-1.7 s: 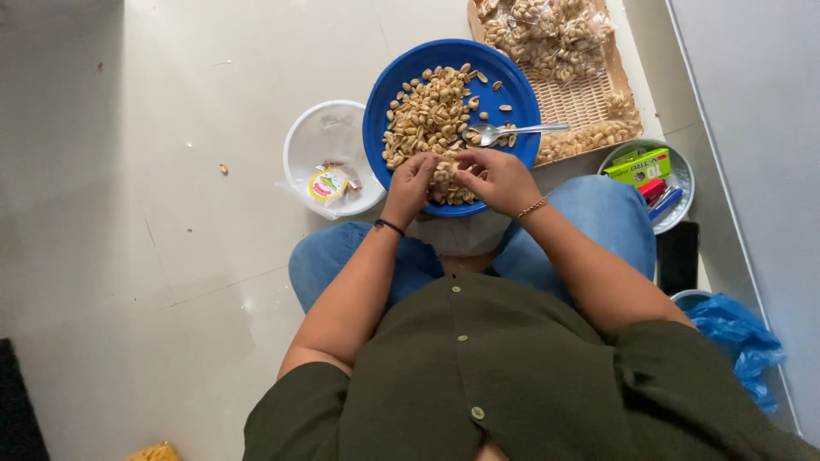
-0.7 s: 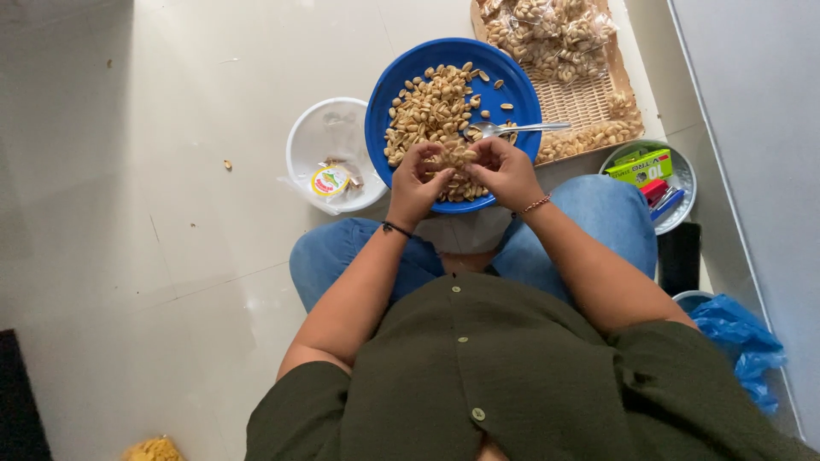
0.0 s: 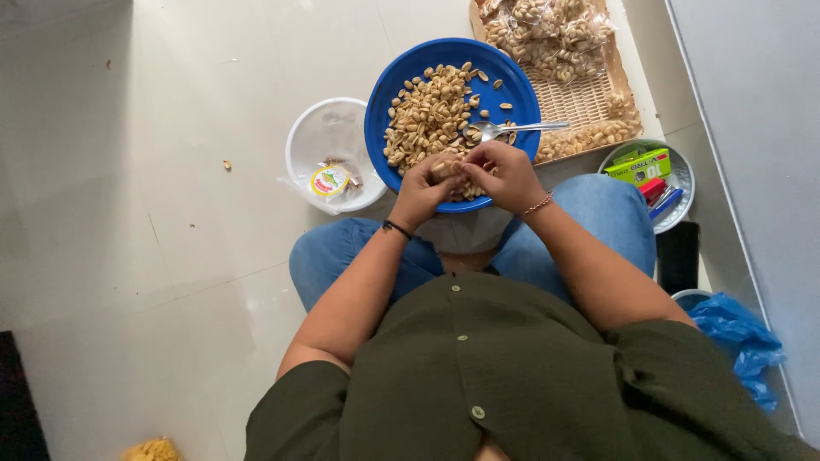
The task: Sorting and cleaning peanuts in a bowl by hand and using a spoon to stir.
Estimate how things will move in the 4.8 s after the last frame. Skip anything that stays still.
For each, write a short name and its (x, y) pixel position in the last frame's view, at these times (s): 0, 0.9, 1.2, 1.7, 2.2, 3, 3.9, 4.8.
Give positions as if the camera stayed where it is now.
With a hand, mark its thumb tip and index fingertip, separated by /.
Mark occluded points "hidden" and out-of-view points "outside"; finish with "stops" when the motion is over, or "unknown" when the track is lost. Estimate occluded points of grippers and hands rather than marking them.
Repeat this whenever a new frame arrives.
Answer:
small clear plastic peanut bag: (450, 169) (623, 76) (614, 103) (610, 110) (611, 109) (611, 110) hidden (617, 104)
left hand: (461, 181)/(458, 159) (416, 161)/(412, 143) (416, 163)/(414, 150) (415, 164)/(412, 152) (417, 164)/(415, 151) (363, 135)/(358, 129) (326, 154)/(329, 144) (419, 157)/(408, 138)
right hand: (465, 167)/(466, 162) (631, 71)/(640, 75) (621, 102)/(628, 105) (613, 107)/(630, 94) (611, 110)/(625, 99) (612, 118)/(630, 102) (597, 109)/(596, 103) (445, 147)/(438, 131)

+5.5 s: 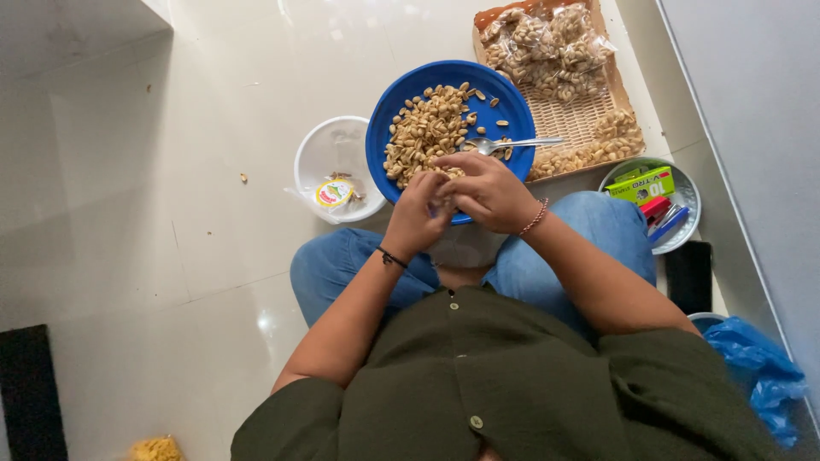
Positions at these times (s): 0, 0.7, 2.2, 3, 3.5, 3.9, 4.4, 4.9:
metal spoon: (512, 143) (512, 143) (483, 147) (522, 118) (516, 124) (484, 142) (478, 144) (517, 144)
small clear plastic peanut bag: (442, 192) (418, 195) (411, 182) (429, 147) (433, 150) (455, 157) (446, 156) (438, 155)
left hand: (451, 208)/(452, 182) (437, 189)/(428, 177) (431, 185)/(418, 174) (449, 150)/(429, 136) (445, 151)/(436, 140) (467, 157)/(457, 144) (460, 157)/(450, 145) (457, 164)/(445, 149)
right hand: (450, 191)/(441, 196) (489, 153)/(489, 139) (505, 131)/(496, 137) (583, 87)/(564, 96) (555, 94)/(538, 105) (503, 117)/(496, 128) (495, 133)/(490, 140) (541, 121)/(532, 132)

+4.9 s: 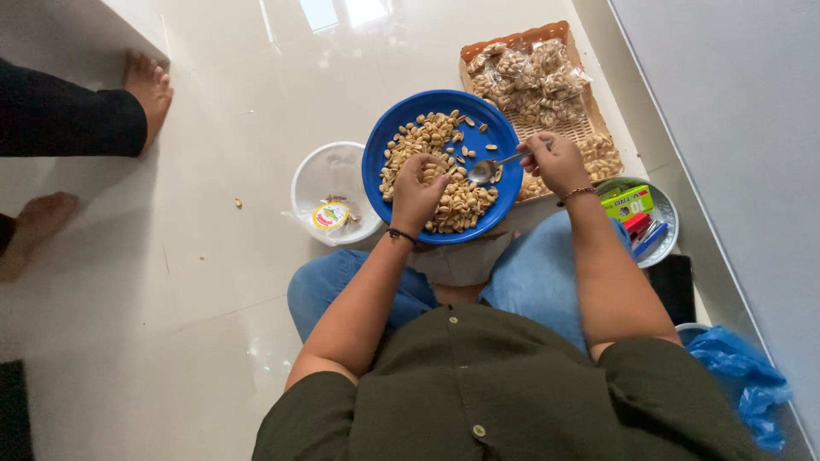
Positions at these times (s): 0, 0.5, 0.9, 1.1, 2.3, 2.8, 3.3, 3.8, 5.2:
metal spoon: (507, 160) (503, 155) (506, 144) (487, 159) (486, 169) (543, 139) (538, 147) (534, 149) (494, 174)
small clear plastic peanut bag: (433, 170) (433, 171) (440, 170) (445, 169) (436, 166) (449, 162) (473, 160) (459, 165) (434, 177)
left hand: (452, 179)/(440, 164) (450, 176)/(439, 162) (455, 175)/(442, 163) (463, 176)/(447, 158) (457, 170)/(446, 151) (468, 165)/(459, 151) (485, 175)/(479, 157) (475, 170)/(469, 153) (436, 166)/(443, 165)
right hand: (529, 138)/(521, 149) (540, 134)/(523, 142) (552, 117)/(535, 126) (510, 145)/(503, 151) (507, 149)/(497, 157) (595, 122)/(575, 128) (581, 127)/(562, 137) (590, 130)/(571, 138) (533, 165)/(533, 162)

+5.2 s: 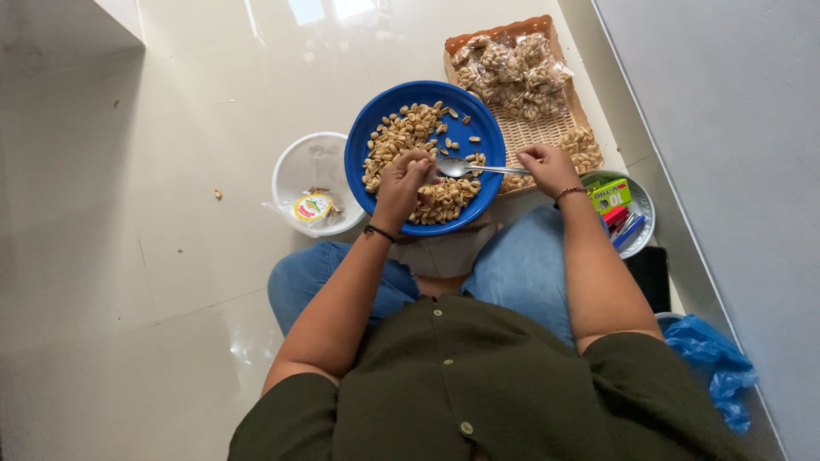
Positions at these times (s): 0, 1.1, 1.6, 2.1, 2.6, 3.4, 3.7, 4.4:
metal spoon: (482, 168) (530, 160) stops
small clear plastic peanut bag: (422, 170) (440, 175) (443, 191) (443, 178) (449, 156) (445, 177) (450, 174) (568, 131)
left hand: (423, 159)/(430, 158) (440, 176)/(437, 165) (432, 175)/(434, 176) (444, 176)/(440, 164) (453, 175)/(437, 151) (453, 189)/(449, 170) (451, 194)/(447, 160) (348, 166)/(341, 153)
right hand: (520, 159)/(520, 156) (448, 177)/(449, 169) (448, 173)/(449, 175) (451, 176)/(452, 167) (448, 170)/(460, 158) (443, 191)/(448, 148) (454, 180)/(461, 170) (562, 130)/(574, 136)

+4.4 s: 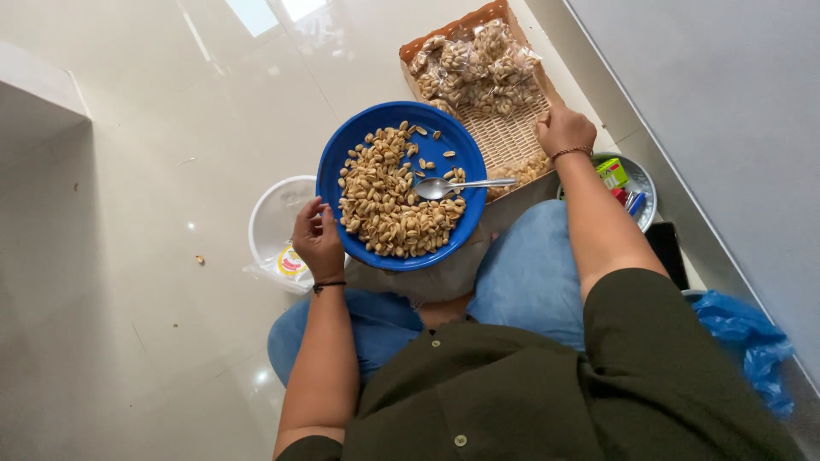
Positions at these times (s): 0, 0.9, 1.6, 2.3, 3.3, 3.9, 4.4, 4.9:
small clear plastic peanut bag: (543, 122) hidden hidden hidden hidden (549, 137) stops
small clear plastic peanut bag: hidden hidden hidden hidden (287, 197) (415, 181) (430, 187) (411, 192)
left hand: (328, 207)/(318, 197) (321, 210)/(309, 199) (273, 223)/(267, 218) (334, 225)/(326, 194) (282, 202)/(284, 204) (403, 190)/(405, 193) (414, 191)/(411, 185) (390, 189)/(394, 193)
right hand: (536, 122)/(549, 126) (538, 133)/(540, 126) (538, 129)/(538, 124) (534, 138)/(534, 132) (544, 115)/(543, 110) (431, 175)/(422, 161) (444, 162)/(440, 184) (425, 194)/(423, 203)

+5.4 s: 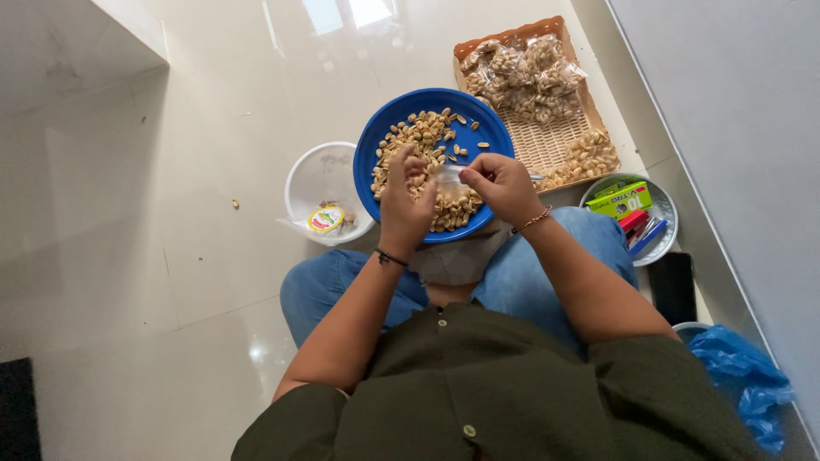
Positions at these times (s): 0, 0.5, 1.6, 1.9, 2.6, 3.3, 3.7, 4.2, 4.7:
metal spoon: (536, 177) (536, 177) (536, 177) (536, 177) (536, 177) (536, 177) (536, 177) (492, 176) (473, 158)
small clear plastic peanut bag: (447, 181) (443, 183) (444, 195) (435, 193) (413, 197) (403, 194) stops
left hand: (434, 182)/(410, 143) (460, 192)/(437, 171) (450, 206)/(443, 182) (445, 201)/(427, 193) (429, 199)/(410, 192) (412, 197)/(400, 188) stops
right hand: (462, 172)/(466, 183) (462, 169)/(459, 163) (446, 205)/(438, 189) (448, 195)/(439, 184) (474, 196)/(473, 193) outside/(559, 460) (522, 142)/(538, 119) (522, 183)/(524, 169) (491, 146)/(483, 146)

